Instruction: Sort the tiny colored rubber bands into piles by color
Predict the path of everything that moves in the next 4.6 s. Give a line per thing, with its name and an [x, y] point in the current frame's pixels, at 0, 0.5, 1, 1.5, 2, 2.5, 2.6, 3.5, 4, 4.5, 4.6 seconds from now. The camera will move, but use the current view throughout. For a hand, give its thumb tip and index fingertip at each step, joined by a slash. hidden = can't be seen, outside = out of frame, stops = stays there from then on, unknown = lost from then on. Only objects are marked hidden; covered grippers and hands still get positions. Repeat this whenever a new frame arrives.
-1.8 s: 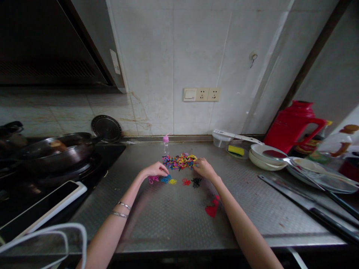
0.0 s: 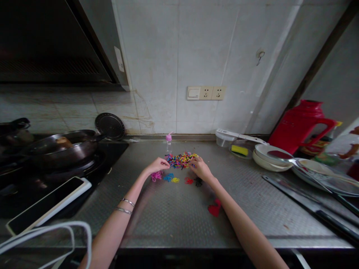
yellow rubber band: [190, 165] [175, 174] [174, 178] [176, 179] hidden hidden hidden hidden hidden hidden hidden
blue rubber band: hidden hidden hidden hidden hidden [163, 163] [163, 163] [162, 165] [166, 171] hidden hidden
left hand: [171, 168]/[171, 168] [171, 167]/[171, 168] [170, 168]/[170, 168] [170, 168]/[170, 168] [168, 165]/[168, 165] [162, 163]/[163, 162] [162, 165]/[164, 163] [162, 165]/[162, 167] [166, 170]/[166, 171] [170, 171]/[170, 172] [170, 169]/[170, 171]
right hand: [190, 166]/[188, 166] [177, 177]/[175, 177] [175, 181]/[174, 179] [178, 181]/[176, 180] [183, 172]/[182, 171] [203, 162]/[200, 161] [202, 162]/[200, 161] [196, 160]/[194, 160] [200, 169]/[202, 168] stops

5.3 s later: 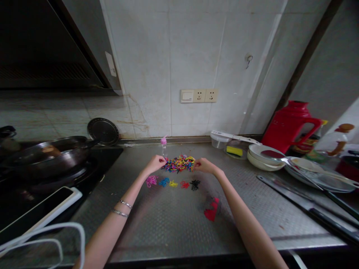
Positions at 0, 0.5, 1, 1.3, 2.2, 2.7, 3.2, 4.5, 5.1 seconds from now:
pink rubber band: hidden hidden [172, 171] [172, 171] [152, 175] [149, 177] hidden hidden hidden
blue rubber band: hidden hidden hidden hidden hidden hidden hidden [164, 169] [164, 181]
left hand: [166, 163]/[167, 164] [176, 166]/[177, 167] [172, 171]/[173, 172] [173, 171]/[173, 173] [153, 173]/[153, 175] [149, 175]/[149, 177] [159, 167]/[160, 169] [163, 169]/[164, 170] [163, 180]/[164, 181]
right hand: [196, 168]/[194, 170] [194, 178]/[192, 181] [192, 173]/[190, 175] [192, 170]/[191, 172] [193, 171]/[192, 170] [193, 170]/[193, 171] [184, 169]/[185, 171] [188, 167]/[187, 170] [197, 168]/[195, 168]

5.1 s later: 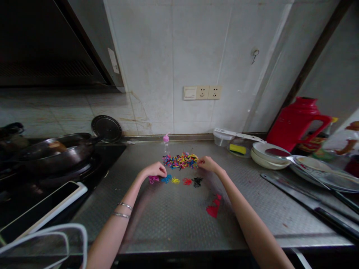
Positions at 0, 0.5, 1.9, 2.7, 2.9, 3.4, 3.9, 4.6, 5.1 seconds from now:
red rubber band: hidden [194, 168] [187, 176] hidden hidden hidden hidden hidden hidden
blue rubber band: hidden hidden hidden hidden [165, 165] [162, 165] [163, 165] [165, 176] hidden
left hand: [166, 176]/[166, 177] [168, 172]/[167, 174] [165, 166]/[165, 167] [166, 166]/[166, 166] [166, 166]/[166, 166] [163, 165]/[164, 166] [163, 165]/[164, 165] [165, 176]/[166, 176] [165, 168]/[166, 168]
right hand: [200, 165]/[197, 166] [197, 169]/[195, 168] [191, 174]/[186, 175] [194, 169]/[190, 170] [194, 169]/[190, 170] [195, 167]/[191, 168] [196, 166]/[192, 166] stops

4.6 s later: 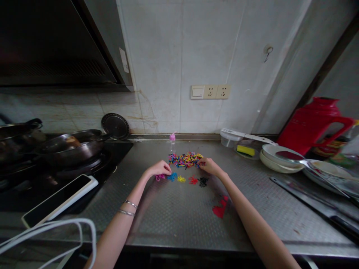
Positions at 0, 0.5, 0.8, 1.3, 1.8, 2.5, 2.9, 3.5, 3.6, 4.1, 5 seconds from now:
blue rubber band: hidden hidden hidden [188, 164] [186, 165] [175, 171] [173, 174] hidden hidden hidden hidden
pink rubber band: hidden hidden [196, 159] [187, 161] [187, 162] [188, 158] [187, 159] [166, 169] [163, 171] hidden hidden
left hand: [171, 174]/[171, 174] [171, 166]/[172, 166] [175, 163]/[175, 164] [188, 166]/[189, 167] [187, 164]/[187, 170] [176, 171]/[173, 176] [173, 173]/[173, 175] [163, 159]/[164, 161] [163, 159]/[164, 162] [166, 163]/[167, 163] [169, 164]/[170, 166]
right hand: [201, 166]/[197, 165] [200, 164]/[198, 164] [197, 161]/[195, 161] [189, 161]/[186, 161] [187, 163]/[184, 163] [190, 160]/[187, 160] [189, 161]/[187, 161] [169, 169]/[165, 169] [166, 171]/[162, 171] [193, 163]/[190, 162] [204, 166]/[201, 165]

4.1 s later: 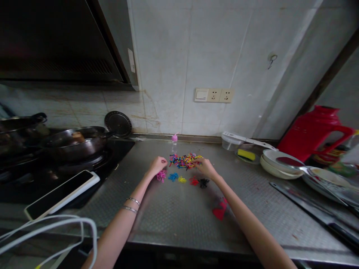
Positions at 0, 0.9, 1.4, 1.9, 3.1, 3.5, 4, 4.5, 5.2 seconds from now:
red rubber band: hidden [171, 165] [191, 179] [192, 181] hidden hidden hidden hidden hidden
left hand: [168, 163]/[168, 164] [171, 165]/[171, 166] [190, 180]/[191, 183] [191, 181]/[193, 183] [176, 158]/[177, 160] [172, 158]/[172, 159] [170, 162]/[172, 161] stops
right hand: [195, 164]/[191, 163] [205, 168]/[202, 166] [205, 168]/[203, 168] [207, 167]/[205, 167] [181, 167]/[178, 167] [207, 156]/[205, 155] [210, 162]/[206, 162] [206, 167]/[202, 167] [205, 168]/[201, 168]

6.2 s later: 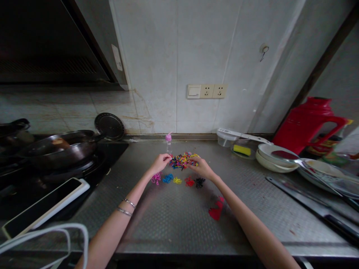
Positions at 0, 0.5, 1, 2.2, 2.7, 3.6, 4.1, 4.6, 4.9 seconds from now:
black rubber band: [172, 158] [180, 163] [192, 175] hidden hidden hidden hidden hidden hidden
pink rubber band: hidden hidden hidden hidden hidden hidden [170, 165] [167, 161] [159, 169]
left hand: [172, 159]/[173, 161] [180, 163]/[181, 165] [190, 175]/[191, 177] [174, 160]/[174, 162] [170, 164]/[171, 165] [173, 167]/[171, 167] [171, 165]/[171, 166] [167, 162]/[168, 163] [158, 167]/[159, 169]
right hand: [188, 166]/[186, 161] [186, 166]/[183, 164] [200, 167]/[196, 165] [200, 167]/[197, 165] [201, 165]/[197, 163] [193, 165]/[189, 163] [198, 165]/[194, 164] [201, 166]/[197, 163] [200, 168]/[196, 164]

